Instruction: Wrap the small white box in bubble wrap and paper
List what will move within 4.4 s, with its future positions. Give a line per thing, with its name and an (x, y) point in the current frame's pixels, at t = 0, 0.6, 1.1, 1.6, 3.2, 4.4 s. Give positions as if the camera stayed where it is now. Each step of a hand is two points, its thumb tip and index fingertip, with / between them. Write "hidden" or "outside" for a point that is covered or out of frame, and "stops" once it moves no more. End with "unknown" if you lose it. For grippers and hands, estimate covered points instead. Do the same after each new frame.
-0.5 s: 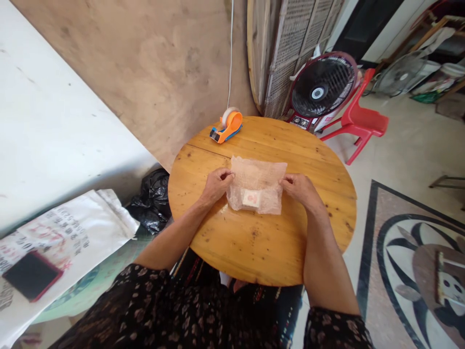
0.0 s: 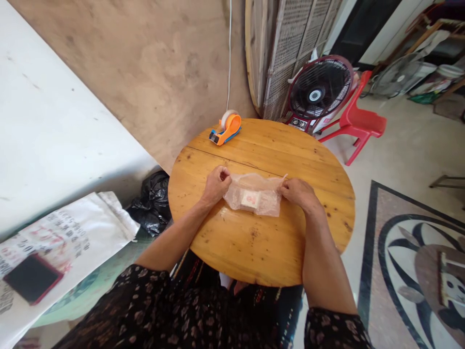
small white box with red logo: (250, 200) (250, 200) (250, 200) (250, 200) (250, 200) (294, 192)
pinkish bubble wrap sheet: (254, 194) (254, 196) (254, 190) (250, 199) (246, 201) (244, 201)
left hand: (230, 177)/(228, 177) (235, 174)/(234, 182) (240, 181)/(243, 182) (234, 171)/(240, 178) (246, 215)/(251, 181) (245, 212)/(247, 181)
right hand: (284, 190)/(284, 196) (277, 177)/(272, 188) (272, 181)/(266, 174) (263, 202)/(262, 208) (304, 191)/(304, 175) (291, 194)/(286, 189)

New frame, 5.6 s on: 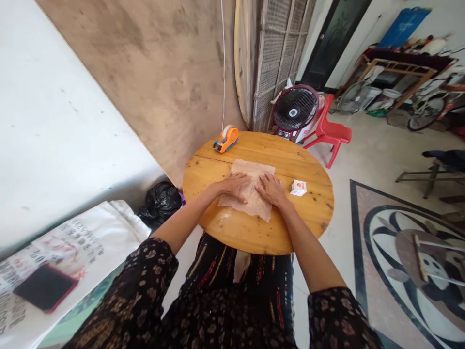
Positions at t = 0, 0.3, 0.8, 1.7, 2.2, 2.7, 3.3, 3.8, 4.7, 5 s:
pinkish bubble wrap sheet: (248, 189) (246, 194) (253, 197) stops
left hand: (244, 203)/(250, 179) (239, 204)/(242, 182) (249, 195)/(253, 193) (254, 185)/(256, 181) (260, 192)/(257, 176) (259, 192)/(257, 177) (259, 191)/(255, 174) (259, 191)/(253, 173) (259, 192)/(262, 177) (259, 192)/(261, 178)
right hand: (256, 186)/(260, 177) (258, 191)/(261, 179) (265, 189)/(264, 182) (265, 178)/(266, 176) (267, 178)/(267, 173) (266, 180)/(267, 174) (261, 180)/(263, 173) (262, 181)/(262, 174) (265, 180)/(262, 173) (267, 180)/(268, 177)

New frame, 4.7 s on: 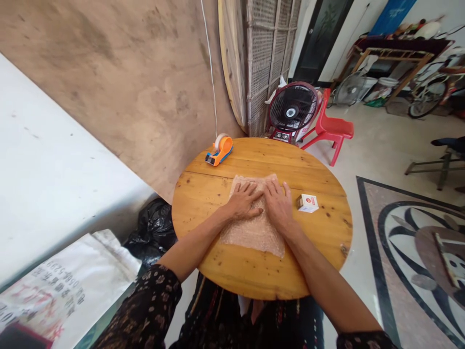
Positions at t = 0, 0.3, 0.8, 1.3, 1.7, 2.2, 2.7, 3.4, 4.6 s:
left hand: (262, 211)/(264, 192) (262, 211)/(262, 193) (262, 211)/(263, 192) (261, 211)/(262, 193) (255, 209)/(260, 192) (259, 209)/(262, 189) (255, 208)/(250, 188) (239, 238)/(240, 218) (256, 233)/(260, 204)
right hand: (267, 196)/(263, 187) (270, 195)/(270, 190) (268, 194)/(263, 185) (266, 195)/(267, 188) (243, 208)/(243, 193) (256, 195)/(256, 185) (257, 198)/(259, 186) stops

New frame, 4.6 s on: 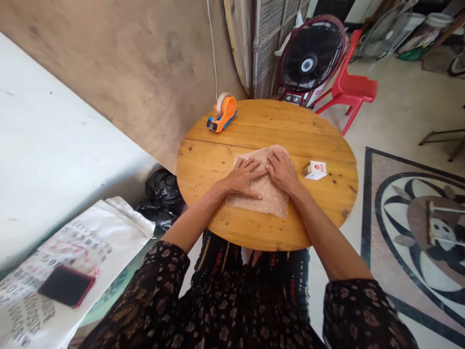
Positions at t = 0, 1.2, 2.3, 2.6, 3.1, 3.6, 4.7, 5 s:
small white box with red logo: (315, 171) (314, 171) (263, 176) stops
left hand: (261, 199)/(266, 172) (261, 200)/(267, 173) (262, 200)/(264, 165) (260, 197)/(262, 166) (258, 190)/(264, 168) (256, 188)/(261, 169) stops
right hand: (267, 165)/(267, 155) (312, 177)/(314, 156) (262, 185)/(257, 172) (260, 184)/(255, 170) (264, 184)/(260, 168) (264, 188)/(264, 165) (268, 198)/(267, 175) (264, 219)/(263, 190)

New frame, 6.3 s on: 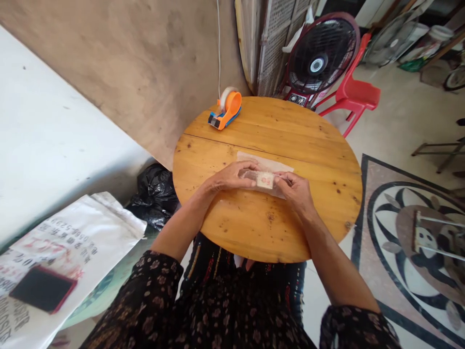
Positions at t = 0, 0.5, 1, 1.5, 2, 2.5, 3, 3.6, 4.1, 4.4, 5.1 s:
left hand: (256, 185)/(260, 174) (260, 176)/(256, 178) (259, 176)/(257, 178) (257, 174)/(254, 176) (257, 174)/(253, 176) (258, 174)/(254, 175) (258, 174)/(254, 175) (248, 179)/(234, 166) (254, 181)/(246, 180) (252, 177)/(249, 177) unknown
right hand: (276, 178)/(276, 184) (275, 179)/(276, 183) (275, 179)/(275, 179) (276, 176)/(279, 180) (276, 176)/(278, 180) (278, 179)/(272, 177) (267, 180)/(266, 176) (266, 179)/(263, 171) (266, 179)/(258, 176) stops

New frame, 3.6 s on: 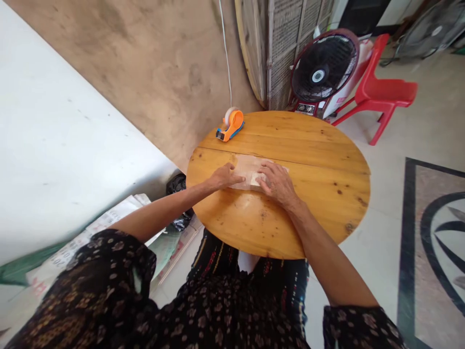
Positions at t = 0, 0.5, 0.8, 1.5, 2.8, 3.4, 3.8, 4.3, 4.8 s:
pinkish bubble wrap sheet: (256, 174) (256, 173) (256, 174) (258, 174) (267, 175) (263, 177) (264, 176) (269, 177) (271, 178)
left hand: (244, 180)/(234, 171) (248, 182)/(241, 181) (247, 178)/(244, 178) unknown
right hand: (258, 179)/(256, 173) (258, 180)/(252, 177) (257, 180)/(252, 177) (257, 181)/(251, 176) (260, 192)/(262, 174) (257, 196)/(257, 180) (269, 166)/(264, 160) (267, 159)/(266, 140) (264, 155)/(265, 146)

